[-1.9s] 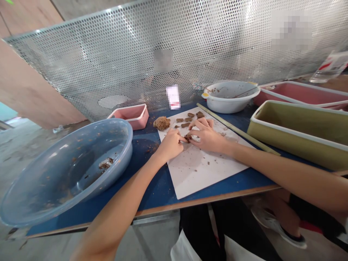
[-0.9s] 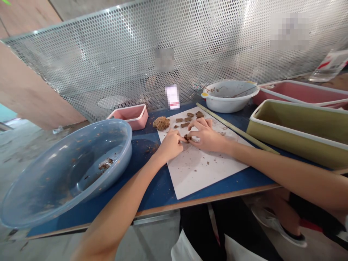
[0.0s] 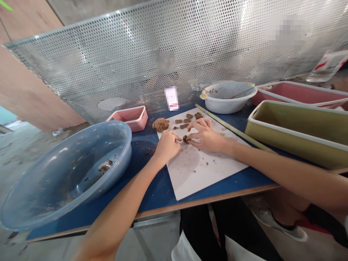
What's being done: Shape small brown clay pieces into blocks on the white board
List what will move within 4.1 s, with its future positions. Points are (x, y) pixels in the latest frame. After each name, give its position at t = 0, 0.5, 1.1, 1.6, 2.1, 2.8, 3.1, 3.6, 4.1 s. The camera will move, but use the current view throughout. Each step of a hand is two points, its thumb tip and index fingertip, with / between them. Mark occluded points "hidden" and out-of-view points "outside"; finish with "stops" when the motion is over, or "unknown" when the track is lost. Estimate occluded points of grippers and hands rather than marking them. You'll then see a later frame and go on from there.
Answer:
right hand: (188, 139)/(187, 142) (188, 140)/(184, 140) (189, 140)/(185, 141) (195, 134)/(191, 138) (195, 139)/(191, 144) stops

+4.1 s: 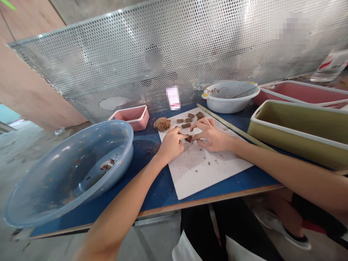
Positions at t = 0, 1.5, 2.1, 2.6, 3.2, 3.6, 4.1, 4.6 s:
left hand: (178, 140)/(191, 139) (175, 136)/(186, 132) (178, 140)/(188, 140) (180, 142)/(189, 141) (175, 137)/(187, 131) stops
right hand: (197, 140)/(192, 144) (188, 140)/(193, 139) (190, 139)/(191, 137) (192, 137)/(193, 135) (193, 138)/(189, 138) (193, 139)/(190, 139) (193, 138)/(191, 137) (196, 137)/(192, 139)

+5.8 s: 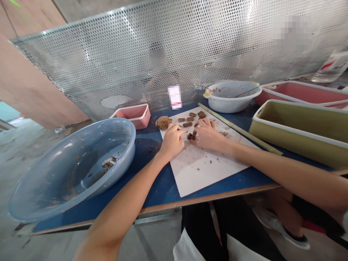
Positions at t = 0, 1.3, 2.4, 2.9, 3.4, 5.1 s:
small brown clay piece: (191, 136) (192, 139) (198, 129) (199, 135) (199, 136) (197, 136)
left hand: (177, 136)/(189, 132) (176, 136)/(187, 132) (195, 140)/(193, 123) (195, 140)/(197, 131) (198, 142)/(199, 132) (198, 142)/(197, 131)
right hand: (190, 139)/(195, 138) (192, 145)/(197, 141) (198, 130)/(202, 133) (199, 134)/(205, 137) (199, 134)/(205, 138) unknown

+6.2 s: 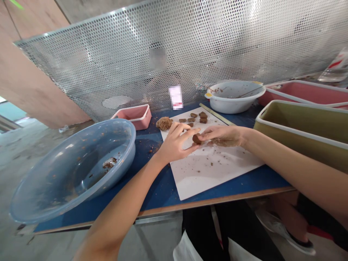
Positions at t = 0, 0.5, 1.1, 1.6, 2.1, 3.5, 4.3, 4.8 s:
small brown clay piece: (197, 138) (201, 132) (199, 134) (197, 136) (195, 135) (195, 135) (193, 134) (192, 134)
left hand: (198, 145)/(200, 131) (200, 134)/(194, 131) (200, 135)/(194, 131) (196, 132)/(190, 131) (194, 132)/(193, 133) (188, 132)/(189, 135) (195, 138)/(194, 133) (198, 141)/(194, 135)
right hand: (197, 140)/(200, 146) (198, 142)/(196, 141) (197, 143)/(196, 140) (196, 145)/(194, 142) unknown

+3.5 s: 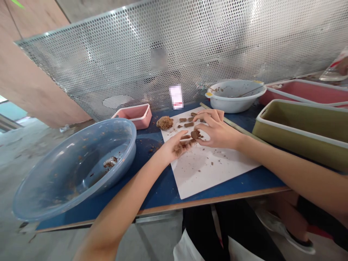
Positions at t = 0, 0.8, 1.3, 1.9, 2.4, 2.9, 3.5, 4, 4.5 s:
small brown clay piece: (196, 134) (193, 133) (193, 134) (193, 139) (193, 142) stops
left hand: (189, 132)/(190, 134) (196, 137)/(195, 132) (198, 140)/(194, 135) (195, 144)/(194, 142) (194, 147)/(193, 143) (192, 147)/(192, 140) (189, 138)/(191, 137) (181, 134)/(187, 133) (181, 134)/(188, 133)
right hand: (196, 136)/(196, 133) (194, 134)/(195, 130) (194, 135)/(194, 132) (195, 142)/(195, 137) (196, 146)/(195, 140) (194, 148)/(194, 142) (197, 144)/(194, 139) (200, 145)/(194, 146) (198, 147)/(191, 148)

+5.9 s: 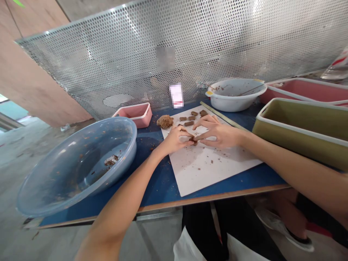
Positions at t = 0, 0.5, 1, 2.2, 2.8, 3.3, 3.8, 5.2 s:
right hand: (201, 142)/(196, 145) (202, 139)/(200, 142) (201, 143)/(198, 144) (200, 144)/(199, 146) (202, 143)/(197, 146) (201, 145)/(196, 147) (200, 150)/(195, 150) (200, 144)/(197, 147)

